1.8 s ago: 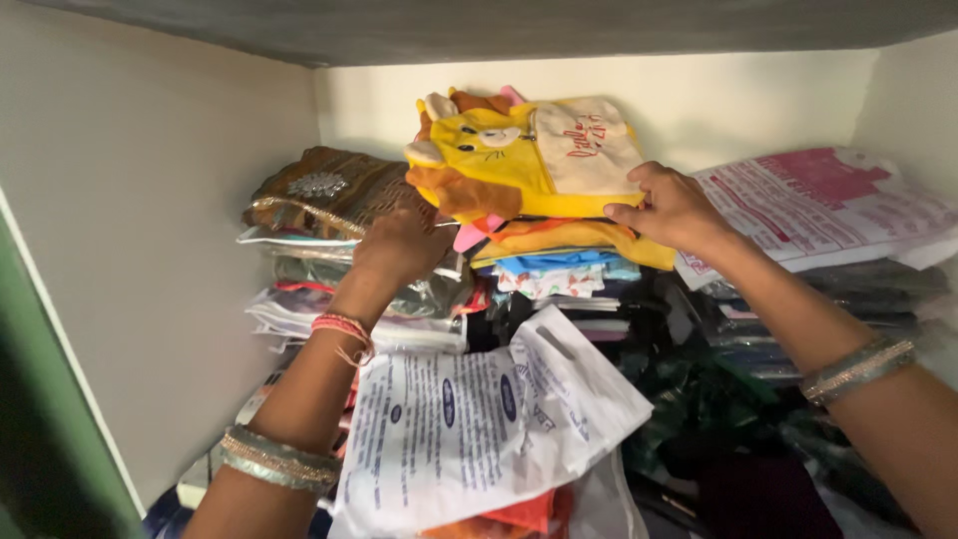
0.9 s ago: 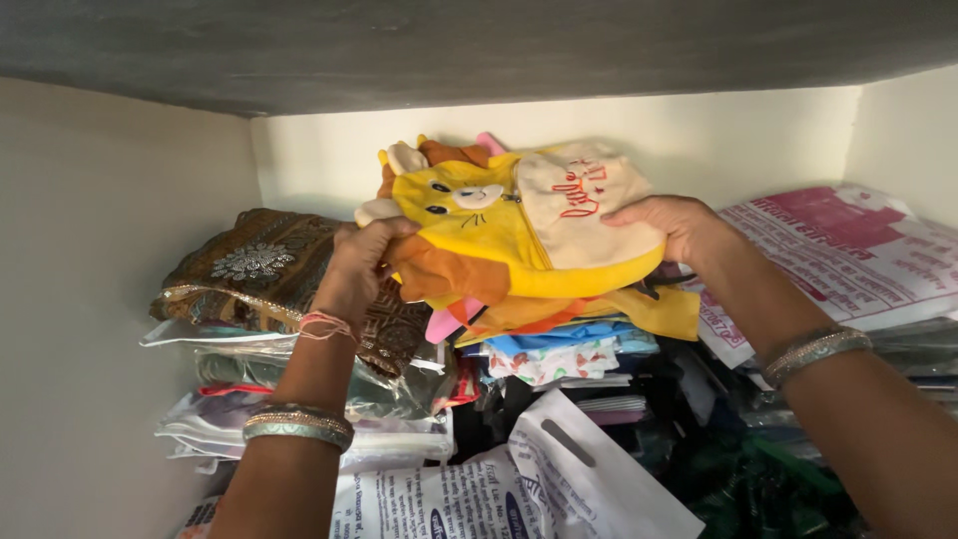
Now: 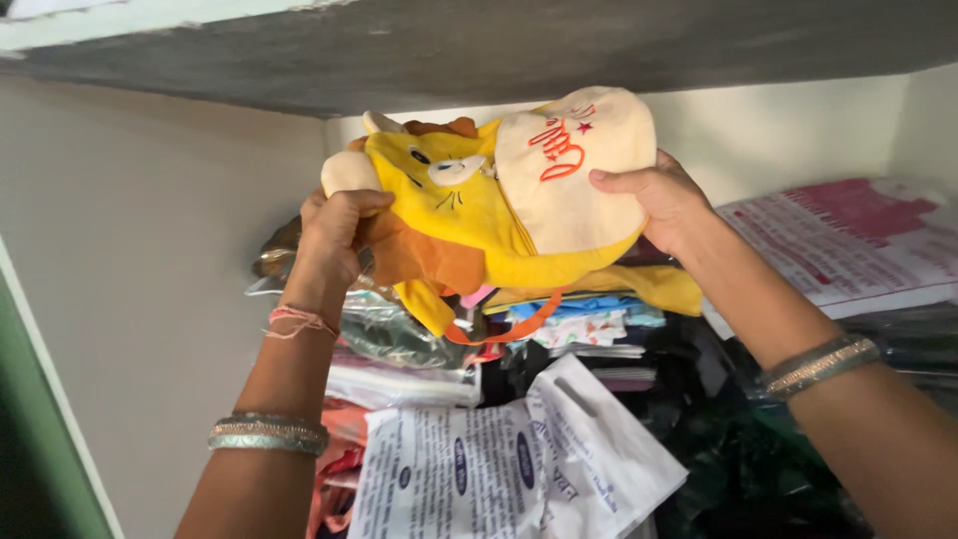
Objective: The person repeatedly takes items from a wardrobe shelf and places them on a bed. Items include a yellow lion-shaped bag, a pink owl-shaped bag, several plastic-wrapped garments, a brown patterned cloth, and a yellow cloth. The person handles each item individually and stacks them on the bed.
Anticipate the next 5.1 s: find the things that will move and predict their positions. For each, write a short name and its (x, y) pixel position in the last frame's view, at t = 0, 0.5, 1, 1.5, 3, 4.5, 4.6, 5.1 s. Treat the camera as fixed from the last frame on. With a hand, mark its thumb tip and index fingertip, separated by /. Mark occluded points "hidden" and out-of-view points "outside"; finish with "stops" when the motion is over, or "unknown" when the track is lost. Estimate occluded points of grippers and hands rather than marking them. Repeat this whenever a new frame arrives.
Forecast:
yellow lion-shaped plush bag: (491, 192) (372, 255) outside hidden hidden hidden hidden hidden
left hand: (383, 192)/(370, 177) (165, 290)/(145, 252) unknown
right hand: (594, 178)/(590, 145) (501, 243)/(493, 187) (96, 449)/(92, 322) unknown

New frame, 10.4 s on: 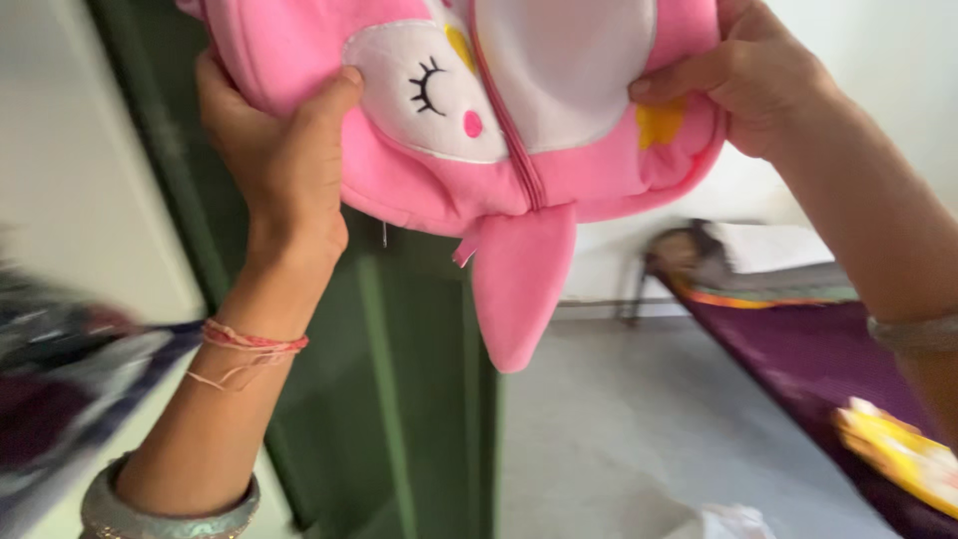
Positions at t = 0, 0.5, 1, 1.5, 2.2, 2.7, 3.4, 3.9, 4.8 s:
pink owl-shaped plush bag: (486, 90) (859, 120) outside outside outside outside outside hidden hidden
left hand: (347, 74)/(259, 24) (757, 114)/(700, 87) (943, 146)/(878, 124) outside outside/(951, 392) (945, 453)/(915, 424) outside (869, 145)/(864, 124) (58, 182)/outside
right hand: (640, 93)/(626, 21) outside outside outside outside outside outside (875, 135)/(861, 126) (172, 78)/(109, 21)

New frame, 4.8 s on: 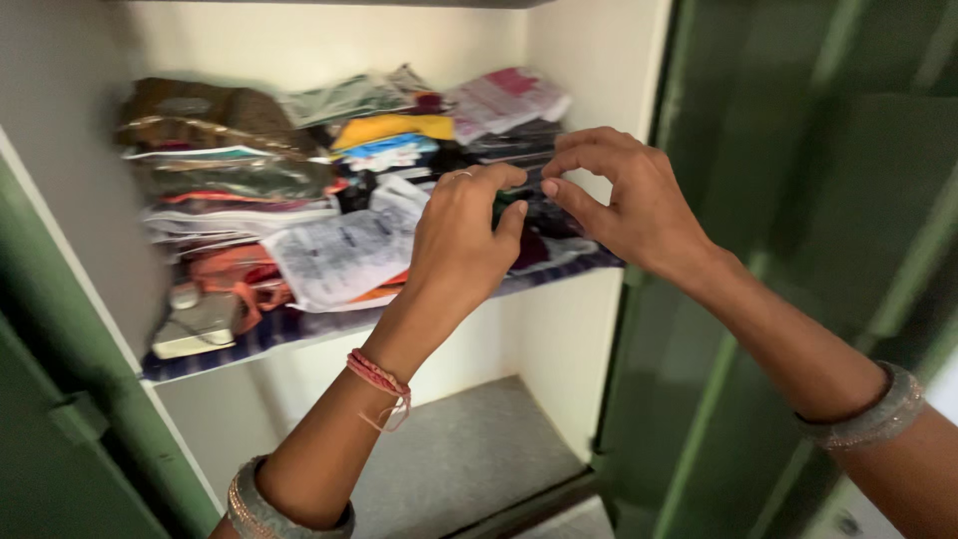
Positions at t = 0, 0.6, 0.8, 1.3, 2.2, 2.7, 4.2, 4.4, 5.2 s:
bunch of plastic-wrapped garments, green on top: (352, 99) (352, 99) (352, 99) (352, 99) (306, 37) (314, 44) (289, 41) (293, 44) (347, 31)
left hand: (520, 205)/(518, 180) (353, 157)/(339, 141) (338, 144)/(322, 127) (230, 92)/(213, 79) (258, 73)/(244, 62) (264, 73)/(251, 64) (299, 63)/(319, 93) (299, 58)/(312, 69) (338, 54)/(338, 49)
right hand: (550, 190)/(552, 173) (432, 140)/(432, 130) (430, 137)/(433, 131) (316, 106)/(323, 106) (362, 74)/(364, 80) (370, 68)/(375, 69) (382, 69)/(383, 72) (401, 62)/(401, 76) (457, 35)/(462, 29)

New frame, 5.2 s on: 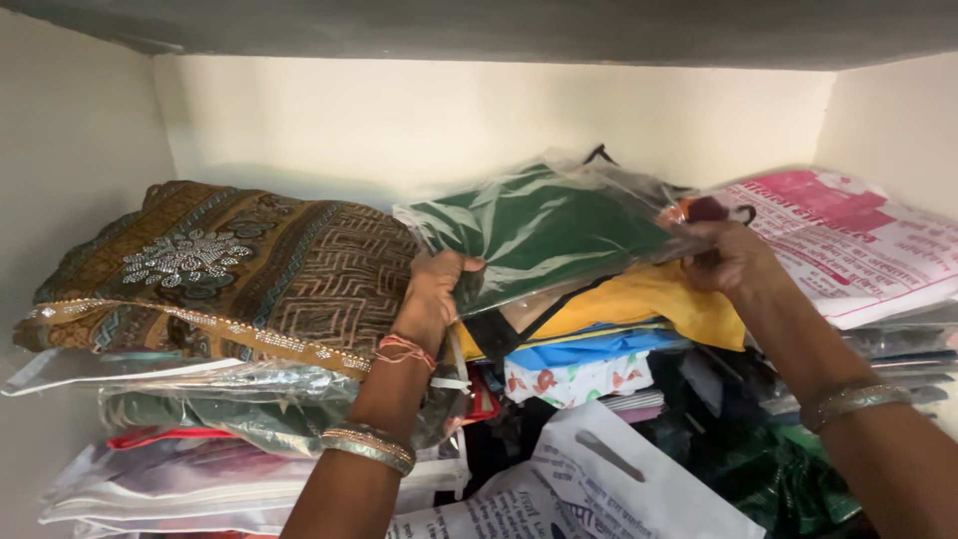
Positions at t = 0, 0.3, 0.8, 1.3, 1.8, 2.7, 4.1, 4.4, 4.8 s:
bunch of plastic-wrapped garments, green on top: (551, 232) (562, 263) (639, 337) outside hidden hidden hidden hidden hidden
left hand: (479, 259)/(468, 249) (480, 301)/(463, 276) (516, 376)/(502, 337) outside unknown
right hand: (682, 221)/(680, 210) (710, 243)/(705, 233) (872, 293)/(855, 274) outside unknown

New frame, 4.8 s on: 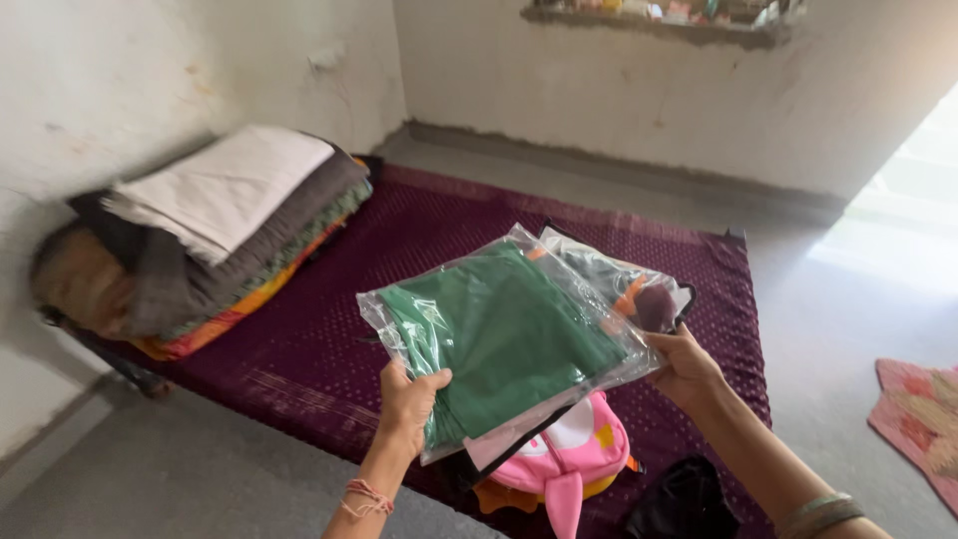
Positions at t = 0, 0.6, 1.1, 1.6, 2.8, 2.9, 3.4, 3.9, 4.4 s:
bunch of plastic-wrapped garments, green on top: (509, 332) (604, 370) (632, 388) (612, 392) hidden hidden hidden hidden hidden
left hand: (448, 372)/(441, 346) (548, 368)/(543, 357) (587, 380)/(577, 367) (563, 387)/(538, 375) unknown
right hand: (642, 332)/(650, 309) (705, 379)/(717, 360) (727, 404)/(730, 397) (725, 409)/(751, 415) unknown

